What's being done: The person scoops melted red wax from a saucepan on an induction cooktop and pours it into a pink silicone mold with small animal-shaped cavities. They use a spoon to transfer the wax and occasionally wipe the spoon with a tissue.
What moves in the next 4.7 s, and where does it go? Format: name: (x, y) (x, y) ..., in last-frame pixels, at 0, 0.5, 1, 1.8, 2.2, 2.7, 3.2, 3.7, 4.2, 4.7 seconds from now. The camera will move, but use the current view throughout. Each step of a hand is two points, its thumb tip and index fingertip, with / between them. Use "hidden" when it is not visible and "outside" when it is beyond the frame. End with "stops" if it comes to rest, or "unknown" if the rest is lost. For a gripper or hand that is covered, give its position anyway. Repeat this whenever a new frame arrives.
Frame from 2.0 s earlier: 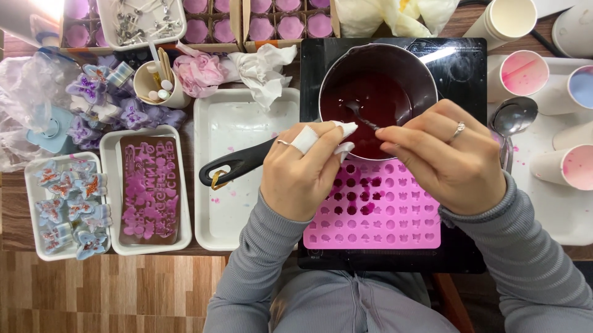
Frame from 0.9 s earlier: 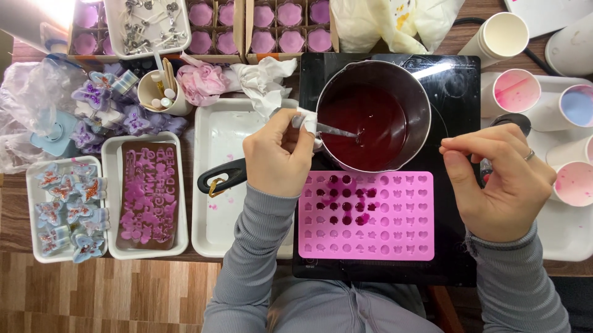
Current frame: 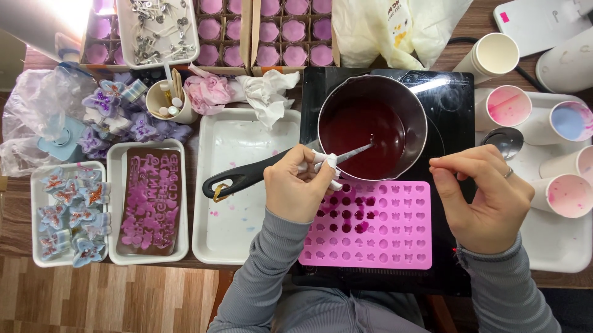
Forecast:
small long-handled metal spoon: (345, 157) (353, 157) (352, 161) (361, 167) (373, 174) (385, 180) (443, 201) (580, 243) (536, 217) (497, 198)
left hand: (332, 159)/(327, 166) (322, 167)/(321, 170) (306, 177)/(304, 180) (362, 189)/(353, 182) (370, 207)/(371, 189) (386, 228)/(389, 215) (433, 269)/(465, 254) (561, 326)/outside (528, 273)/(554, 257) (491, 245)/(498, 231)
right hand: (437, 163)/(441, 159) (447, 163)/(448, 163) (445, 163)/(446, 159) (377, 185)/(378, 161) (377, 195)/(374, 180) (393, 205)/(392, 191) (437, 239)/(455, 220) (535, 279)/(574, 275) (508, 252)/(535, 235) (493, 229)/(502, 212)

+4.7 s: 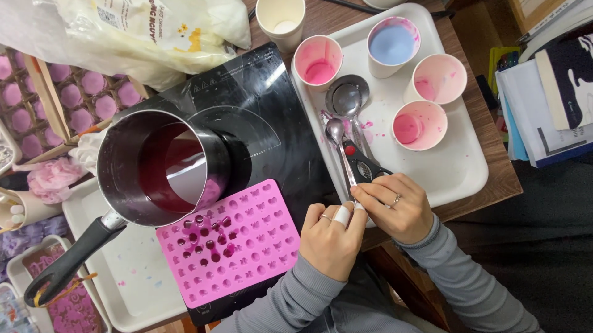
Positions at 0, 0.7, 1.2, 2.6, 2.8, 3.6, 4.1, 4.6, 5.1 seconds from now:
small long-handled metal spoon: (348, 171) (332, 172) stops
round metal spoon with patterned handle: (359, 136) (359, 136) (359, 136) (351, 130) (351, 130) (350, 122) (355, 113) (354, 113) (335, 129)
large metal serving ladle: (358, 117) (358, 117) (358, 117) (358, 117) (358, 117) (352, 101) (356, 96) (353, 101) (376, 126)
left hand: (356, 224)/(358, 207) (355, 225)/(355, 208) (353, 224)/(352, 207) (339, 210)/(334, 192) (338, 212)/(334, 191) (341, 211)/(333, 194) (334, 215)/(330, 196) (333, 213)/(328, 199) (337, 208)/(323, 181)
right hand: (363, 202)/(356, 185) (356, 201)/(351, 190) (353, 201)/(348, 193) (357, 132)/(362, 136) (350, 136)/(359, 135) (354, 132)/(360, 133) (357, 122)/(364, 124) (356, 119)/(363, 122) (334, 133)/(342, 134)

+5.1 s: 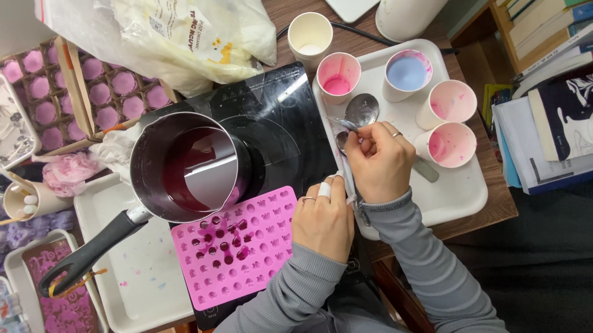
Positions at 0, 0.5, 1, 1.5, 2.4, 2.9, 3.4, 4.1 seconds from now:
round metal spoon with patterned handle: (354, 130) (351, 143) (291, 206) (234, 195) (227, 159) (233, 123) (256, 147) (205, 187)
left hand: (351, 205)/(339, 178) (353, 199)/(333, 162) (293, 217)/(295, 197) (216, 195)/(235, 189) (155, 248)/(163, 233) (164, 248)/(174, 232) (163, 246)/(173, 230) (160, 243)/(168, 226)
right hand: (353, 134)/(360, 135) (349, 148)/(359, 151) (288, 235)/(291, 203) (258, 207)/(253, 191) (232, 141)/(230, 147) (235, 97)/(240, 105) (254, 119)/(260, 129) (205, 178)/(206, 178)

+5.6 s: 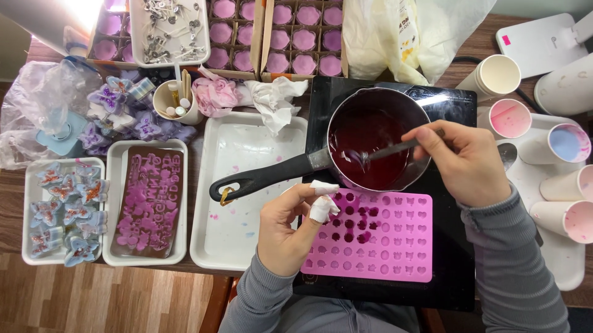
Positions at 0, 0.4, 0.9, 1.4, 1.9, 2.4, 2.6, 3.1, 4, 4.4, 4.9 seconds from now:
round metal spoon with patterned handle: (391, 150) (413, 124) (393, 173) (404, 129) (408, 146) (397, 154) (400, 149) (372, 175) (335, 160) (340, 157) (352, 168)
left hand: (327, 202)/(332, 189) (326, 203)/(332, 190) (325, 200)/(331, 186) (325, 201)/(330, 186) (323, 200)/(329, 185) (324, 201)/(330, 186) (327, 199)/(330, 183) (373, 194)/(371, 171) (329, 168)/(327, 159) (321, 169)/(326, 154) (317, 179)/(325, 169)
right hand: (421, 132)/(408, 137) (437, 110)/(431, 120) (412, 167)/(406, 168) (437, 117)/(426, 119) (450, 132)/(436, 134) (452, 137)/(436, 138) (462, 140)/(445, 141) (375, 200)/(384, 172) (469, 186)/(470, 178) (474, 184)/(472, 178) (486, 180)/(484, 178)

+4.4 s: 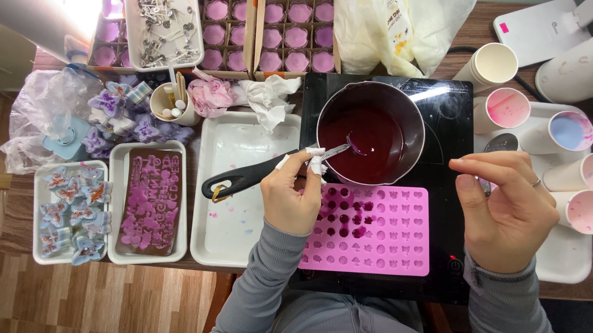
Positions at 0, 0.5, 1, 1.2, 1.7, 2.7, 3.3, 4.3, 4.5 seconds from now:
round metal spoon with patterned handle: (331, 153) (343, 163) (334, 164) (328, 168) (316, 190) (290, 224) stops
left hand: (312, 165)/(316, 149) (309, 175)/(317, 164) (293, 178)/(301, 167) (286, 181)/(292, 170) (263, 202)/(270, 191) (244, 235)/(252, 227) stops
right hand: (463, 174)/(459, 168) (475, 170)/(473, 168) (457, 166)/(457, 160) (454, 165)/(453, 158) (444, 170)/(440, 169) (420, 188)/(414, 188) (402, 195)/(399, 190) (354, 216)/(355, 207) (355, 218)/(356, 208)

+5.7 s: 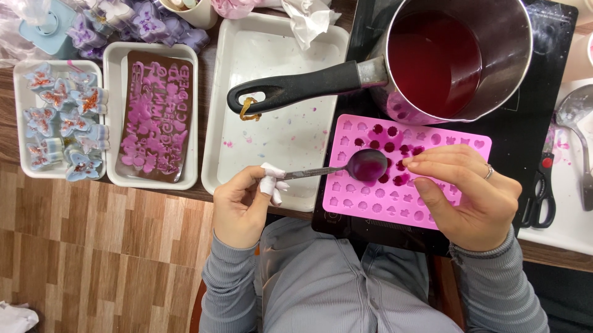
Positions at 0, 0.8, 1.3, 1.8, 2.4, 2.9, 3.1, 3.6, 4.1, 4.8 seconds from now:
round metal spoon with patterned handle: (318, 172) (306, 172) (305, 175) (305, 177) (305, 178) (312, 178) (318, 181) (326, 190) (326, 186) (330, 190)
left hand: (271, 178)/(280, 172) (255, 181)/(265, 175) (256, 187)/(266, 181) (253, 190)/(265, 185) (253, 192)/(265, 186) (263, 192)/(274, 187) (267, 194)/(278, 190) (275, 202)/(287, 193) (272, 201)/(283, 191) (273, 205)/(287, 195)
right hand: (413, 175)/(419, 163) (415, 176)/(421, 164) (414, 178)/(420, 167) (414, 179)/(419, 168) (413, 179)/(419, 169) (417, 178)/(423, 168) (421, 176)/(426, 168) stops

